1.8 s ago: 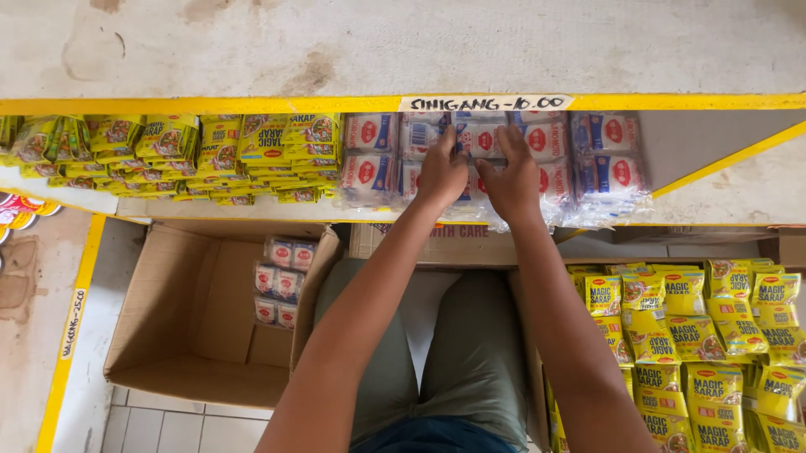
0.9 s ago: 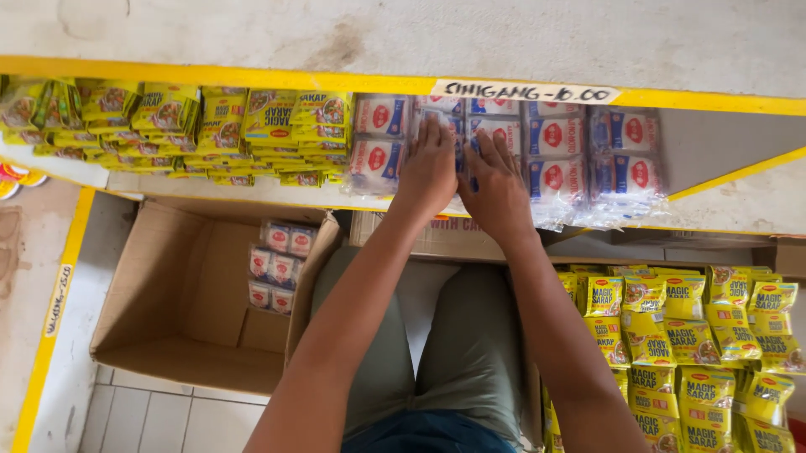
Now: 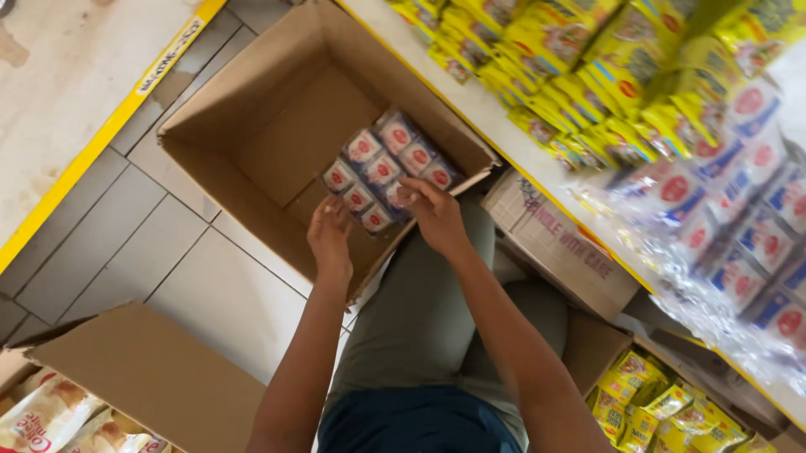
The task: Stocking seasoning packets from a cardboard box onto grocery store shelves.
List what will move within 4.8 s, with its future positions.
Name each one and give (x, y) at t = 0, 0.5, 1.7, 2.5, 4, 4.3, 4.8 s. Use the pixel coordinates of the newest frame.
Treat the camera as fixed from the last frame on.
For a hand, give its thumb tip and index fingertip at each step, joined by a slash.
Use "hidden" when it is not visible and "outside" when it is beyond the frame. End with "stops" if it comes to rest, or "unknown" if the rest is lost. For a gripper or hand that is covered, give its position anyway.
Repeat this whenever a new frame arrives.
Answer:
white and blue seasoning packet strip: (358, 198) (353, 192) (363, 197) (345, 178) (639, 291) (691, 238) (689, 193)
left hand: (330, 205)/(338, 196) (337, 190)/(342, 182) (352, 200)/(353, 203) (334, 181)/(335, 175) (662, 286)/(660, 257) (721, 234)/(720, 212) (719, 187)/(706, 189)
right hand: (415, 192)/(404, 181) (372, 190)/(364, 177) (375, 205)/(369, 186) (371, 186)/(367, 165) (686, 335)/(697, 309) (730, 290)/(756, 271) (723, 235)/(750, 222)

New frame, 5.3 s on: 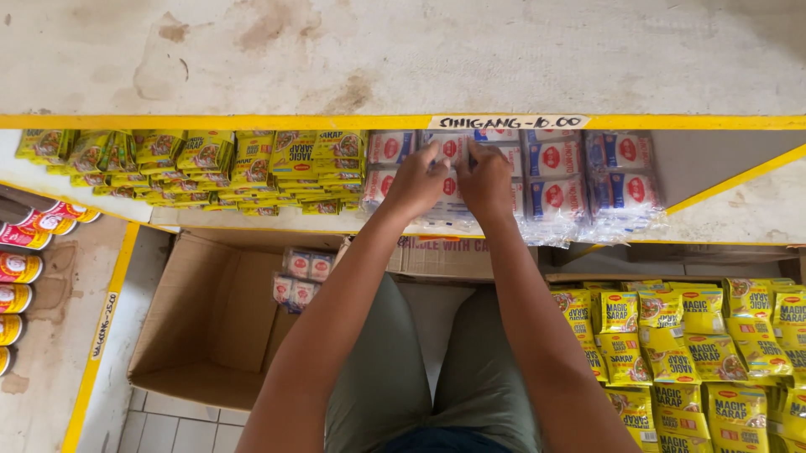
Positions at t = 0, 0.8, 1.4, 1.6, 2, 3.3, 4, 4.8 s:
white and blue seasoning packet strip: (301, 293) (301, 293) (301, 293) (301, 293) (301, 293) (305, 309) (227, 341) (368, 323)
left hand: (446, 160)/(438, 143) (421, 171)/(419, 149) (237, 300)/(243, 282) (235, 332)/(242, 317) (276, 338)/(288, 327) (310, 318)/(312, 317) (205, 361)/(212, 346) (337, 342)/(344, 316)
right hand: (461, 161)/(470, 140) (469, 167)/(471, 150) (373, 205)/(369, 191) (296, 263)/(292, 256) (271, 290)/(269, 288) (309, 305)/(298, 301) (241, 331)/(240, 317) (399, 328)/(392, 306)

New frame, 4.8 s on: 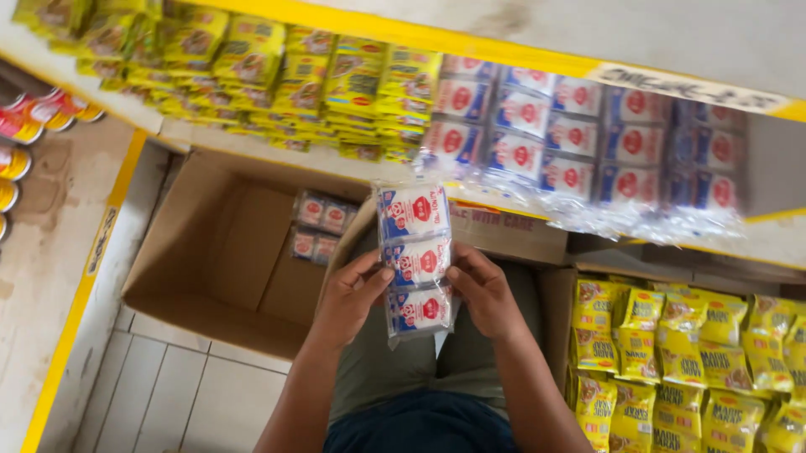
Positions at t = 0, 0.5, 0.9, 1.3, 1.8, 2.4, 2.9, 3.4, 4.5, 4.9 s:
white and blue seasoning packet strip: (417, 262) (536, 227) (571, 149) (571, 143) (571, 142) (569, 137) (584, 129) stops
white and blue seasoning packet strip: (321, 249) (321, 249) (321, 249) (321, 249) (321, 249) (321, 249) (321, 249) (321, 249) (314, 258) (277, 269)
left hand: (389, 274)/(395, 250) (525, 228)/(527, 211) (558, 145)/(552, 137) (561, 144)/(546, 148) (577, 150)/(561, 125) (556, 145)/(545, 130) (461, 186)/(473, 173) (263, 291)/(276, 280) (318, 265)/(321, 266) (272, 281)/(271, 284)
right hand: (451, 272)/(444, 249) (581, 249)/(579, 226) (612, 170)/(627, 151) (607, 161)/(617, 147) (594, 164)/(614, 144) (594, 162)/(603, 143) (568, 171)/(573, 148) (318, 238)/(310, 234) (313, 242)/(306, 238) (297, 234)/(285, 230)

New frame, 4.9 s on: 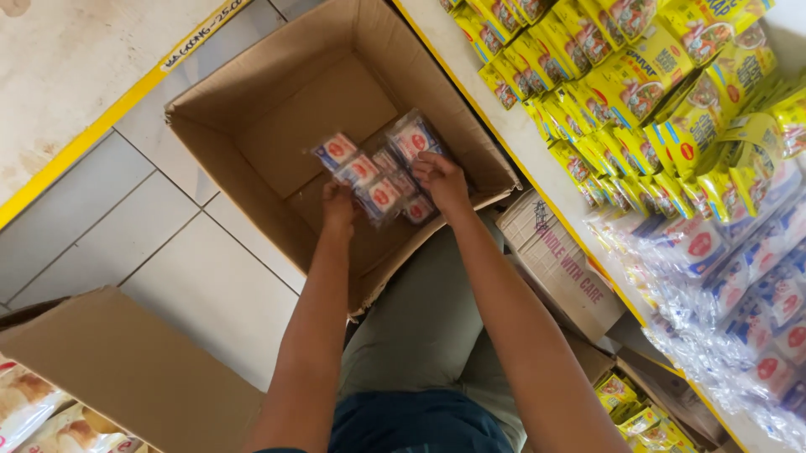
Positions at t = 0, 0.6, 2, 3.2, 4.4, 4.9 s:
white and blue seasoning packet strip: (359, 174) (428, 228) (784, 375) (771, 343) outside outside
white and blue seasoning packet strip: (426, 162) (426, 162) (426, 162) (426, 162) (426, 162) (422, 182)
left hand: (348, 184)/(344, 186) (417, 249)/(418, 228) outside outside (416, 227)/(424, 214) (406, 196)/(417, 203)
right hand: (430, 172)/(418, 157) (468, 248)/(467, 216) outside outside (502, 220)/(497, 202) (447, 188)/(447, 170)

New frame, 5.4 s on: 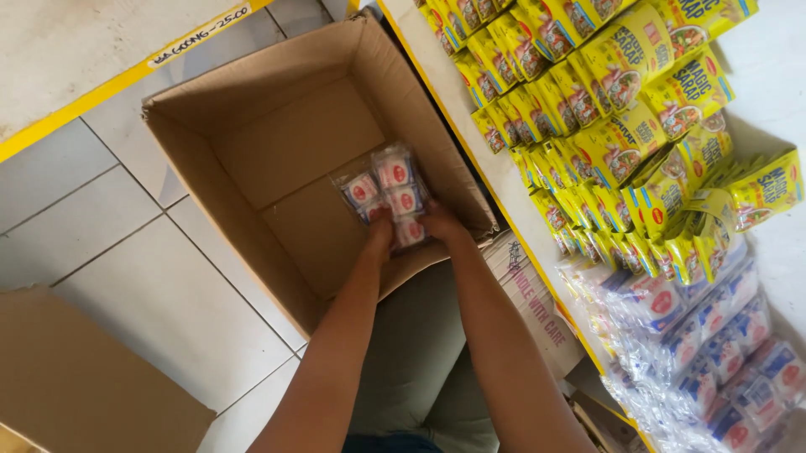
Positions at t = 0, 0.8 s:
white and blue seasoning packet strip: (403, 199) (528, 311)
left hand: (388, 205)/(395, 209) (523, 343)/(525, 300)
right hand: (416, 218)/(418, 206) (550, 373)/(556, 330)

